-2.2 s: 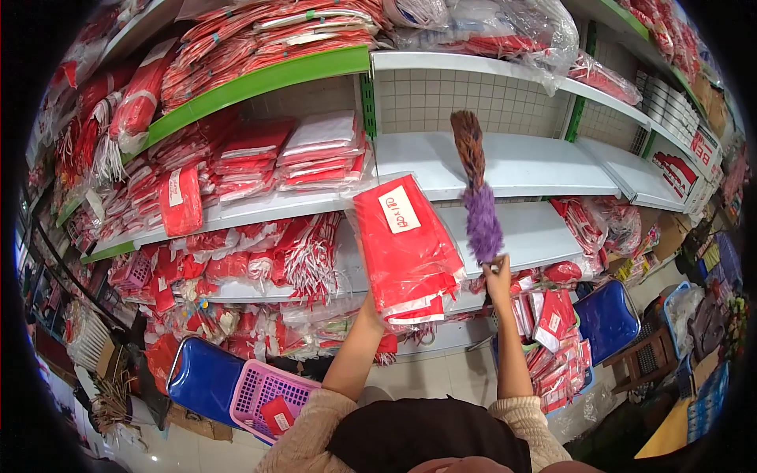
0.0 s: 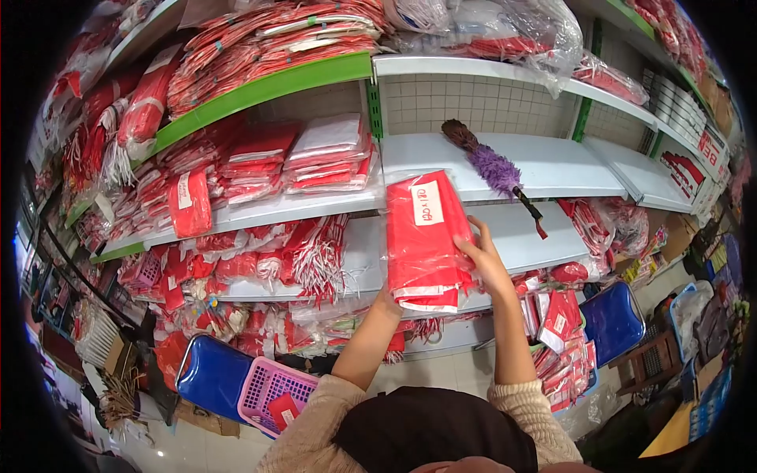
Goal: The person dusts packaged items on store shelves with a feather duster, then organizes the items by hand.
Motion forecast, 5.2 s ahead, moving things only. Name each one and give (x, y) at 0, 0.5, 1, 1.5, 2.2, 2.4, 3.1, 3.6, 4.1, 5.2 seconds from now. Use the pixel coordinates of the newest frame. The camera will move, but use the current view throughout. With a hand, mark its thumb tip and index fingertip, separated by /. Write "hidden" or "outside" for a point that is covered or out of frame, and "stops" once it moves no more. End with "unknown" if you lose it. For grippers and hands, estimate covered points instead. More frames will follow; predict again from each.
red flag packet labelled 120x180: (426, 240) (416, 202) (304, 149) (261, 147) stops
red flag packet labelled Lisplang 3 meter: (285, 412) (285, 412) (285, 412) (285, 412) (285, 412) (285, 412) (285, 412) (280, 423) (288, 423) (301, 260)
right hand: (460, 238)/(466, 219) (448, 210)/(462, 175) (322, 141)/(335, 111) (265, 127)/(261, 128) (252, 263)/(251, 253) (257, 316)/(254, 310) (310, 418)/(309, 415) (297, 410)/(301, 410) (285, 410)/(289, 405) (326, 263)/(330, 257)

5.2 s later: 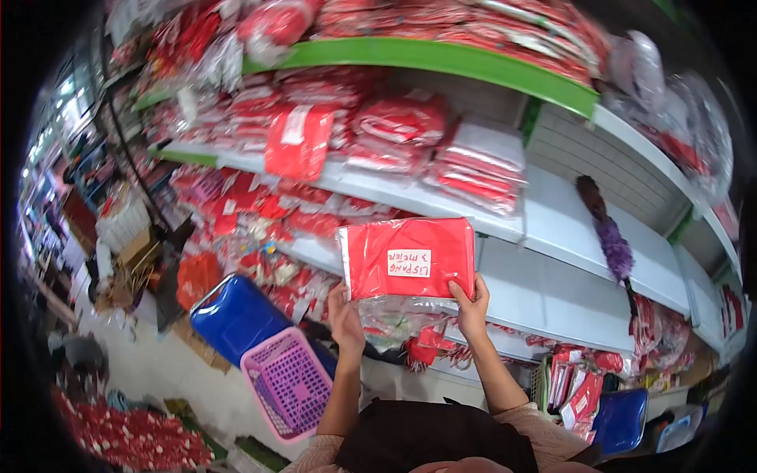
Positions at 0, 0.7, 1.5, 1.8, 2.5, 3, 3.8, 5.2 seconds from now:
purple and brown feather duster: (612, 240) (612, 240) (612, 244) (612, 249) (562, 318) (567, 314) (548, 343) (626, 259)
red flag packet labelled Lisplang 3 meter: (408, 258) (539, 294) (536, 284) (532, 284) hidden hidden (529, 274) (550, 311)
left hand: (345, 306)/(347, 282) (495, 278)/(522, 278) (498, 267)/(534, 264) (497, 267)/(530, 265) unknown
right hand: (451, 282)/(456, 277) (580, 301)/(582, 294) (624, 276)/(636, 273) (617, 297)/(626, 294) (579, 368)/(592, 352) (582, 361)/(591, 349) (580, 369)/(589, 359) (564, 309)/(556, 294)

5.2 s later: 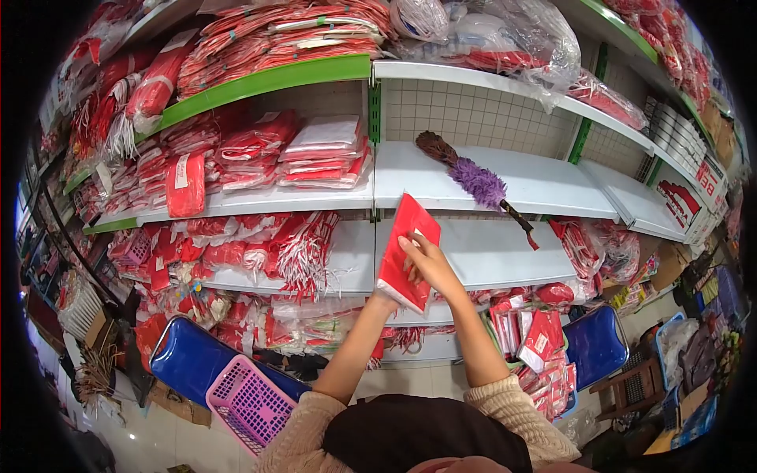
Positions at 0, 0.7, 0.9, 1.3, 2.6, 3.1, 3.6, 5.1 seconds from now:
purple and brown feather duster: (473, 179) (473, 179) (473, 179) (473, 179) (455, 279) (477, 259) (479, 237) (476, 179)
red flag packet labelled Lisplang 3 meter: (409, 252) (419, 241) (409, 245) hidden hidden hidden hidden (372, 205)
left hand: (392, 248)/(414, 246) (376, 244)/(389, 231) (369, 242)/(387, 231) unknown
right hand: (403, 240)/(408, 235) (448, 253)/(446, 233) (441, 257)/(443, 242) (495, 219)/(507, 205) (495, 312)/(502, 312) (499, 311)/(505, 311) (502, 289)/(512, 280) (398, 216)/(409, 199)

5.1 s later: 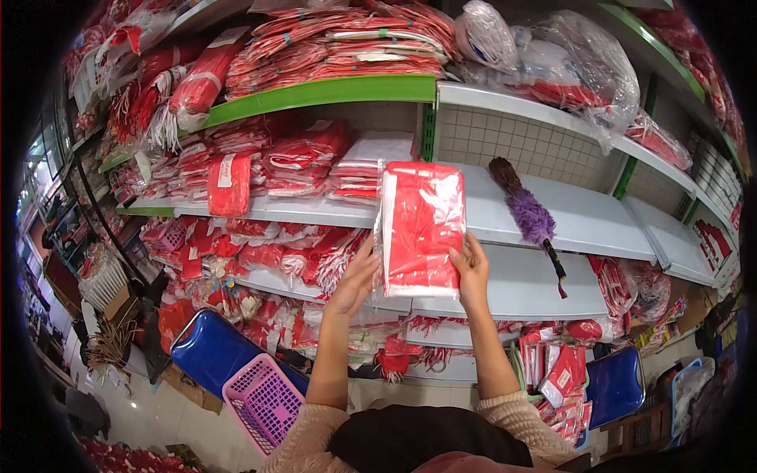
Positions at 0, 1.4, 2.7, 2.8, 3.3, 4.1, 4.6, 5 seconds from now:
purple and brown feather duster: (528, 213) (528, 213) (520, 198) stops
red flag packet labelled Lisplang 3 meter: (422, 229) (378, 150) (384, 147) stops
left hand: (373, 259)/(375, 237) (361, 190)/(351, 168) (513, 238)/(514, 230) (519, 239)/(520, 232) (561, 268)/(564, 263) (573, 372)/(575, 372) (557, 415)/(564, 410) (548, 423)/(559, 415)
right hand: (450, 249)/(462, 231) (376, 181)/(390, 166) (547, 218)/(554, 208) (548, 217)/(555, 207) (570, 273)/(575, 265) (572, 397)/(576, 397) (556, 428)/(564, 432) (551, 426)/(555, 432)

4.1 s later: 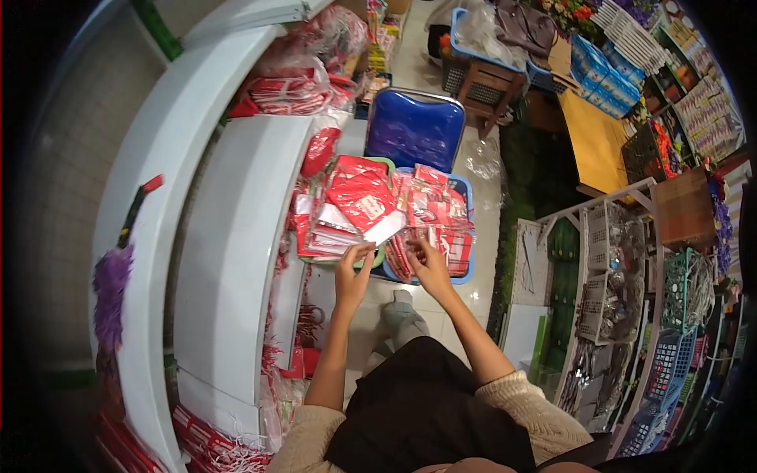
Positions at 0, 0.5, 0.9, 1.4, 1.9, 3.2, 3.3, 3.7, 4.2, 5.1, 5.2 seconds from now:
purple and brown feather duster: (111, 302) (111, 302) (111, 302) (111, 302) (111, 302) (109, 310) (113, 298) (116, 313) (265, 271) (366, 271) (363, 267)
red printed bunting packets with white strings: hidden (425, 242) (425, 245) (449, 224) (430, 190) (192, 396) (191, 399) (191, 393) (195, 373) (261, 330) (261, 333)
left hand: (371, 253)/(371, 245) (420, 243)/(417, 229) (424, 247)/(419, 228) (437, 223)/(442, 222) (389, 182)/(425, 174) (188, 422)/(179, 397) (189, 425)/(178, 400) (190, 423)/(178, 398) (190, 404)/(181, 374) (246, 352)/(243, 313) (242, 358)/(243, 321)
right hand: (408, 254)/(410, 243) (436, 244)/(445, 232) (430, 246)/(440, 239) (456, 222)/(457, 212) (440, 261)/(434, 238) (132, 273)/(104, 248) (137, 258)/(111, 234) (156, 281)/(141, 277) (333, 286)/(330, 264) (451, 243)/(452, 231) (449, 242)/(449, 230)

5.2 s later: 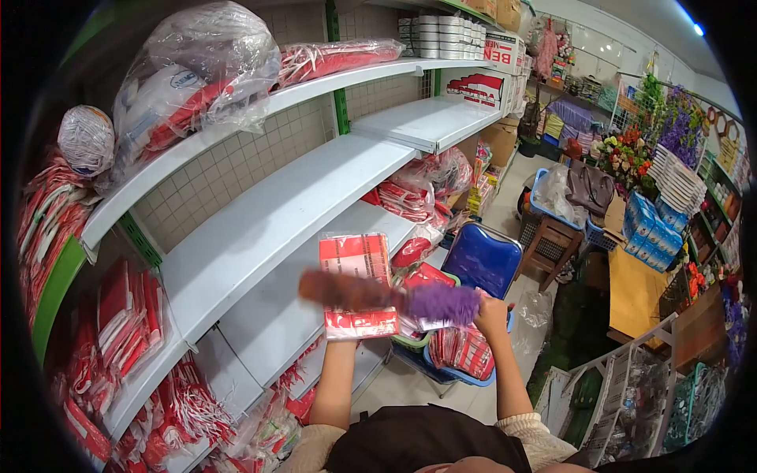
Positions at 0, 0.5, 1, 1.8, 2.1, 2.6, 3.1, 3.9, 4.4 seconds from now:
purple and brown feather duster: (421, 302) (444, 266) (435, 257) (301, 204) (268, 207) (266, 208) (266, 208) (289, 206) (376, 258)
red printed bunting packets with white strings: (357, 286) (365, 282) (358, 285) (280, 310) (263, 316) (275, 299) (268, 293) (282, 316) (301, 302)
left hand: (336, 293)/(351, 276) (331, 290)/(351, 277) (326, 294)/(343, 284) (253, 323)/(265, 306) (237, 336)/(250, 314) (251, 307)/(274, 289) (285, 309)/(292, 289) (259, 321)/(286, 292) (267, 307)/(293, 283)
right hand: (478, 309)/(480, 302) (488, 303)/(491, 297) (474, 297)/(477, 288) (363, 225)/(361, 216) (312, 217)/(306, 206) (298, 300)/(294, 294) (307, 319)/(288, 303) (336, 245)/(343, 242) (415, 296)/(420, 285)

